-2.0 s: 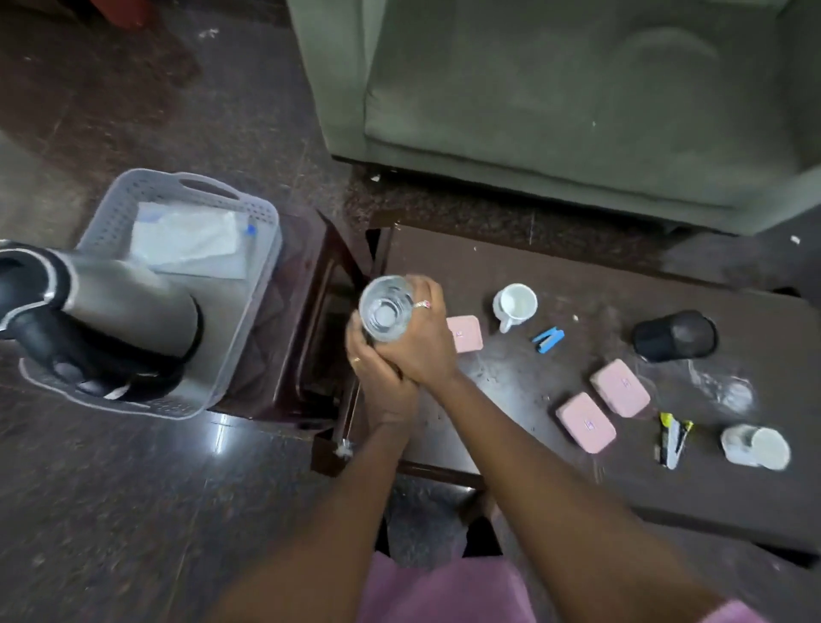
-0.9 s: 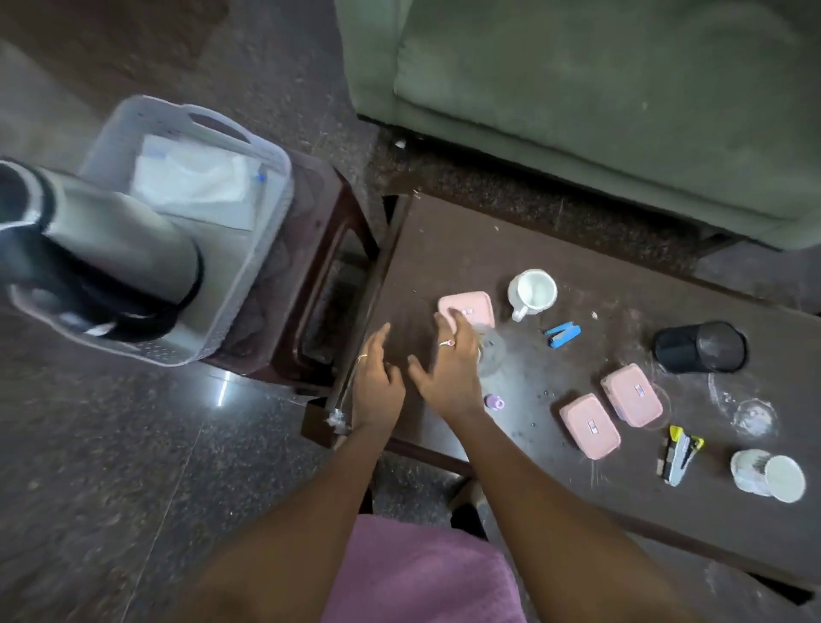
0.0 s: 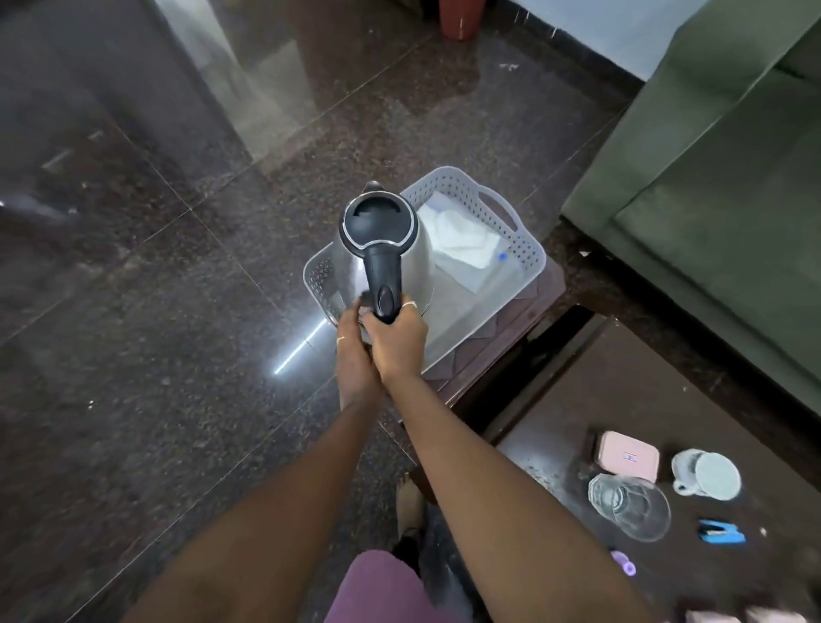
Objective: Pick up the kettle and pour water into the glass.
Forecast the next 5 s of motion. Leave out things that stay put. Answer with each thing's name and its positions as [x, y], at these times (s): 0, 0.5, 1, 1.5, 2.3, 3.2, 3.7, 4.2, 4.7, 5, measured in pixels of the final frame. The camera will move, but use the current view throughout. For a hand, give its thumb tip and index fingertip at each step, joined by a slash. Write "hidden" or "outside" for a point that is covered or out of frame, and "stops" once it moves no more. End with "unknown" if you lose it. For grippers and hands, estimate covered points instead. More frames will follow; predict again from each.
steel electric kettle: [381, 254] [487, 195] [752, 423] [726, 601] [718, 617] outside outside outside outside outside
left hand: [376, 319]/[375, 297] [447, 339]/[448, 290] [601, 472]/[626, 434] [552, 534]/[561, 495] [551, 530]/[564, 490] [557, 539]/[559, 489] [556, 540]/[558, 489] [552, 540]/[555, 487] [546, 537]/[555, 488] [544, 536]/[554, 488]
right hand: [363, 307]/[376, 306] [523, 241]/[546, 250] outside outside outside outside [792, 622]/outside outside [803, 621]/outside [809, 618]/outside

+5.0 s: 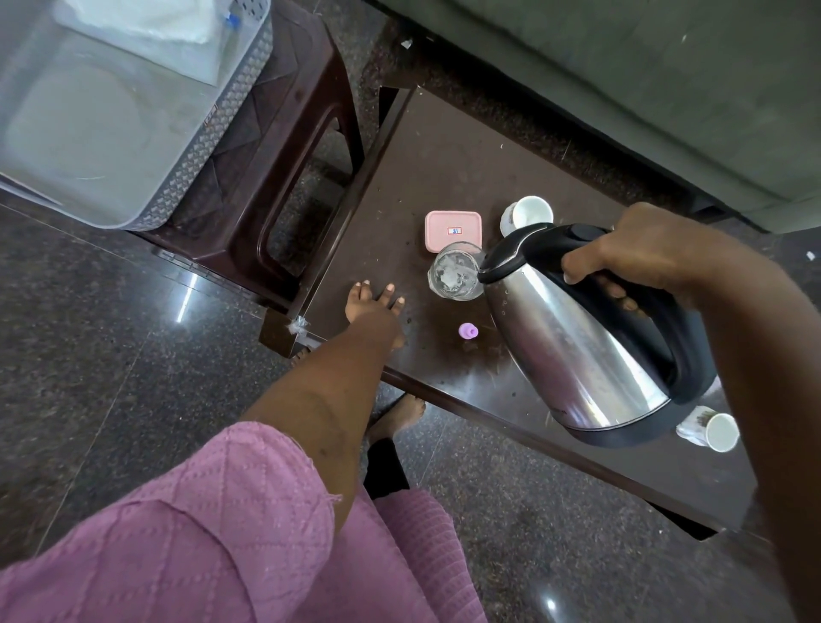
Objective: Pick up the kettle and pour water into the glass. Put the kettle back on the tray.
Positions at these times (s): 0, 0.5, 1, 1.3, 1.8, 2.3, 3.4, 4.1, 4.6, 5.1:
clear drinking glass: [457, 272] [457, 272] [457, 272] [457, 272] [457, 272] [457, 272] [457, 272] [457, 272] [451, 265] [497, 286]
steel electric kettle: [589, 337] [585, 340] [573, 349] [565, 349] [564, 329] [363, 123] [56, 81] [26, 107] stops
left hand: [393, 337]/[398, 291] [396, 336]/[398, 292] [397, 336]/[399, 291] [395, 329]/[397, 286] [371, 264]/[392, 244] [74, 143]/[73, 96] outside [218, 199]/[184, 165] [415, 266]/[412, 218] [463, 301]/[499, 250]
right hand: [566, 280]/[609, 291] [561, 284]/[599, 294] [569, 309]/[612, 328] [565, 313]/[603, 334] [614, 324]/[656, 342] [353, 93]/[392, 111] outside [274, 187]/[289, 154] [420, 276]/[473, 238] [484, 295]/[532, 259]

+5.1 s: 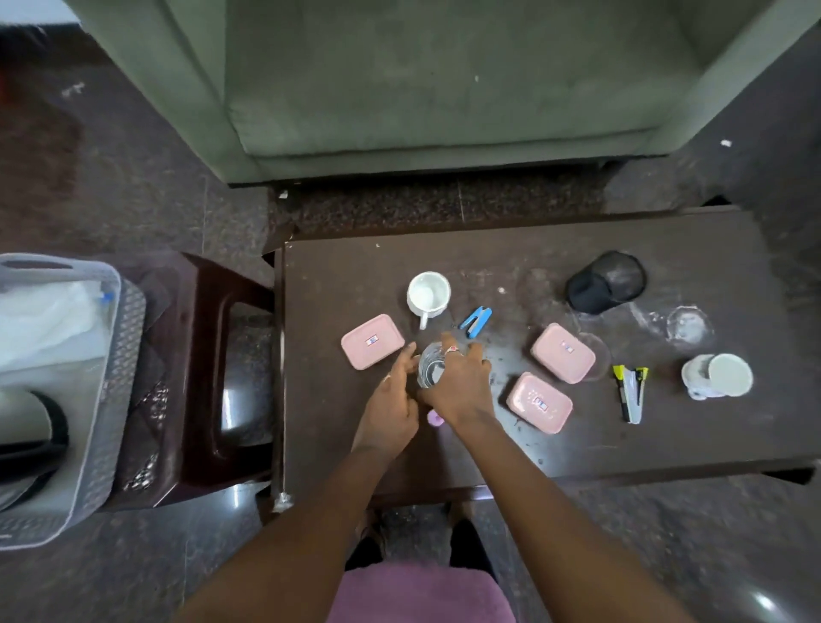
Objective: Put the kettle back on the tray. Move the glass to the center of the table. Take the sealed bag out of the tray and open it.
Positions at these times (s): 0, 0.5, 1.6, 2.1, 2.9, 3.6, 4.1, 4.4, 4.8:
clear drinking glass: [432, 367] [531, 283] [523, 277] [533, 274] stops
clear zip bag with blue seal: [51, 324] [51, 324] [51, 324] [51, 324] [28, 325] outside [269, 248] [382, 269] [468, 294]
left hand: [404, 405]/[409, 342] [527, 320]/[520, 255] [523, 311]/[500, 264] [289, 288]/[261, 252] [67, 354]/[33, 361] outside [256, 263]/[240, 249] [378, 273]/[379, 260] [439, 309]/[402, 290]
right hand: [420, 387]/[446, 330] [522, 310]/[539, 249] [519, 303]/[521, 240] [299, 269]/[303, 243] [67, 308]/[96, 301] [11, 252]/outside [327, 305]/[301, 270] [405, 292]/[408, 285] [513, 289]/[518, 284]

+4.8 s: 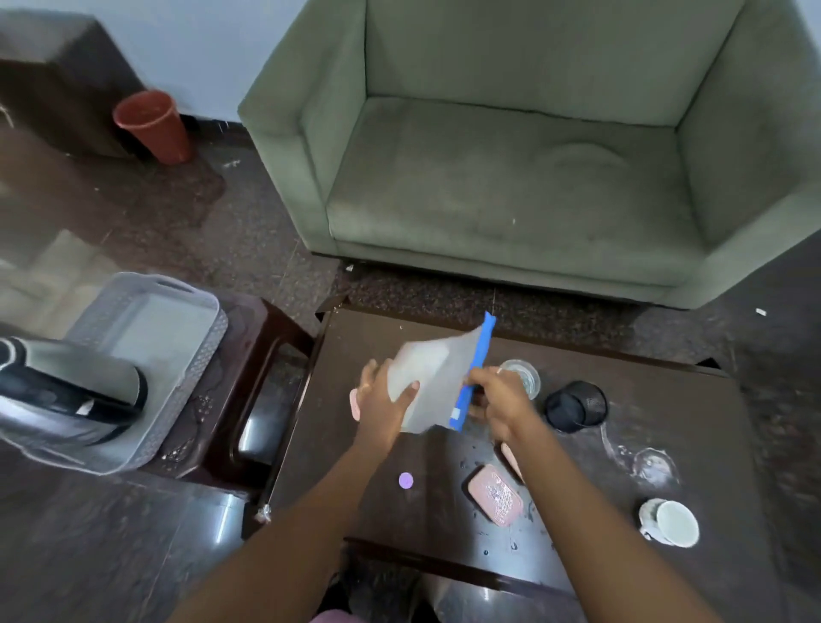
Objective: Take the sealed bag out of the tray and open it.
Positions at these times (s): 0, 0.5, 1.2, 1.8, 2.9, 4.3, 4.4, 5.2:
clear zip bag with blue seal: [436, 379] [457, 381] [438, 409] [429, 405] [417, 420] [435, 431] [436, 439] [456, 469]
left hand: [413, 383]/[394, 364] [418, 384]/[411, 370] [410, 383]/[416, 378] [371, 385]/[374, 379] [403, 406]/[394, 388] [406, 433]/[428, 415] [401, 437]/[428, 419] [426, 460]/[454, 433]
right hand: [467, 383]/[468, 381] [459, 366]/[459, 364] [426, 389]/[422, 376] [500, 383]/[497, 382] [414, 423]/[433, 423] [439, 455]/[431, 443] [443, 457]/[436, 449] [447, 460]/[448, 450]

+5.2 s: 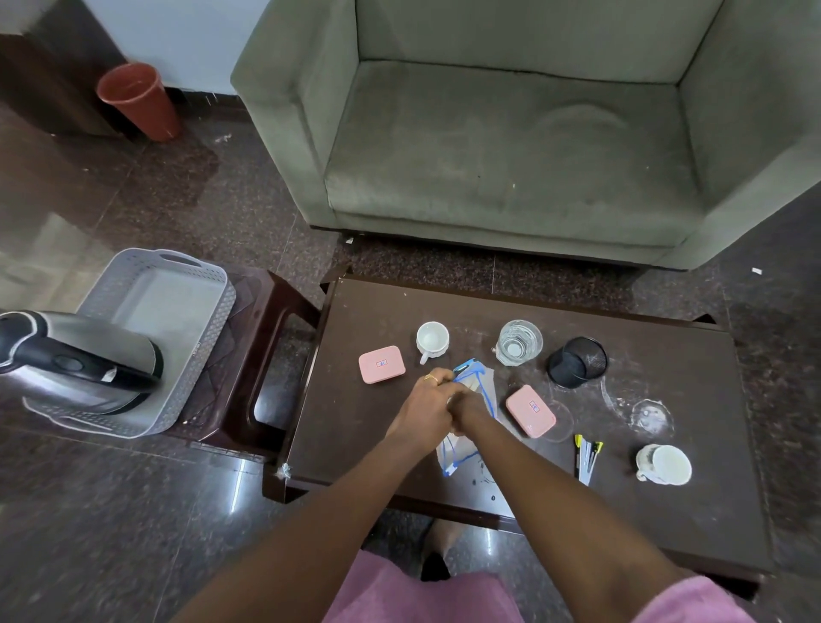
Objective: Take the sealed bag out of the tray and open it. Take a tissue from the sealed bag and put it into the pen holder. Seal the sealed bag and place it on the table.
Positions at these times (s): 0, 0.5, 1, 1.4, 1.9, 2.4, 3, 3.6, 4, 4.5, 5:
clear zip bag with blue seal: [468, 417] [489, 407] [506, 412] [459, 408] [455, 395] [466, 394] [490, 387] [499, 385] [498, 386] [493, 399] [437, 389]
white folded tissue: hidden hidden hidden hidden [484, 375] [548, 354] [600, 359] [578, 359] [570, 356] [579, 360] [579, 360]
left hand: [438, 412]/[464, 387] [444, 400]/[452, 392] [426, 391]/[427, 388] [435, 399]/[445, 383] [447, 389]/[443, 385] [455, 388]/[459, 370] [474, 380]/[482, 363] [485, 378]/[494, 363] [487, 383]/[494, 367] [480, 385]/[484, 355] [426, 368]/[434, 360]
right hand: [457, 414]/[458, 406] [460, 398]/[460, 391] [434, 396]/[431, 400] [470, 380]/[468, 377] [496, 363]/[496, 351] [571, 349]/[576, 347] [618, 354]/[620, 344] [589, 357]/[593, 350] [575, 354]/[579, 351] [532, 365]/[507, 318] [467, 391]/[459, 345]

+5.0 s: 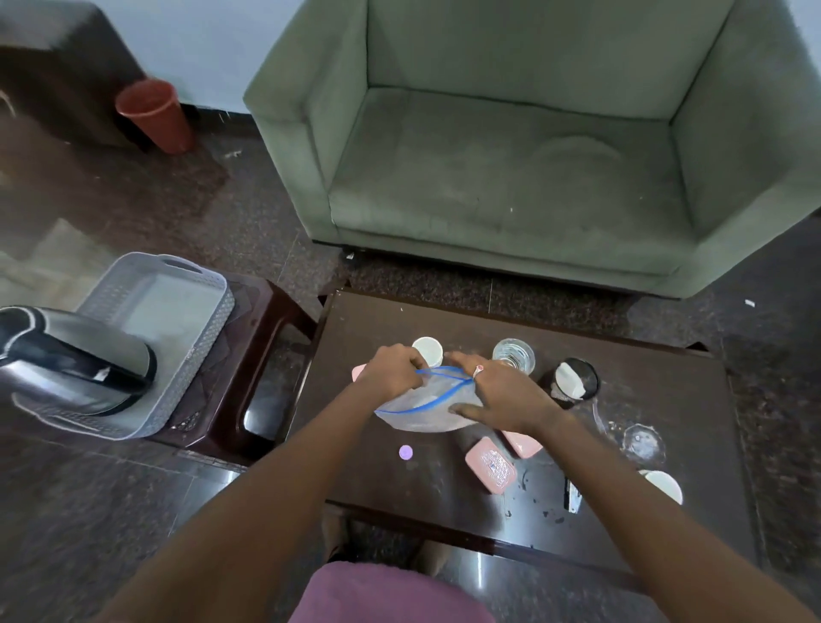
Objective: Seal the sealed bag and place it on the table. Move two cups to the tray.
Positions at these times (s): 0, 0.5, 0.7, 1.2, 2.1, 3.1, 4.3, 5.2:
clear zip bag with blue seal: [426, 401] [415, 400] [403, 391] [391, 408] [411, 399] [413, 410] [353, 334] [360, 326]
left hand: [416, 380]/[425, 372] [360, 350]/[363, 344] [359, 340]/[362, 335] [384, 350]/[380, 350] [356, 344]/[366, 344] [370, 424]/[376, 381] [329, 340]/[325, 325] [367, 334]/[369, 322]
right hand: [455, 404]/[449, 358] [468, 340]/[463, 350] [468, 344]/[465, 355] [393, 350]/[389, 337] [482, 357]/[479, 361] [461, 385]/[462, 371] [381, 331]/[401, 304] [388, 333]/[391, 320]

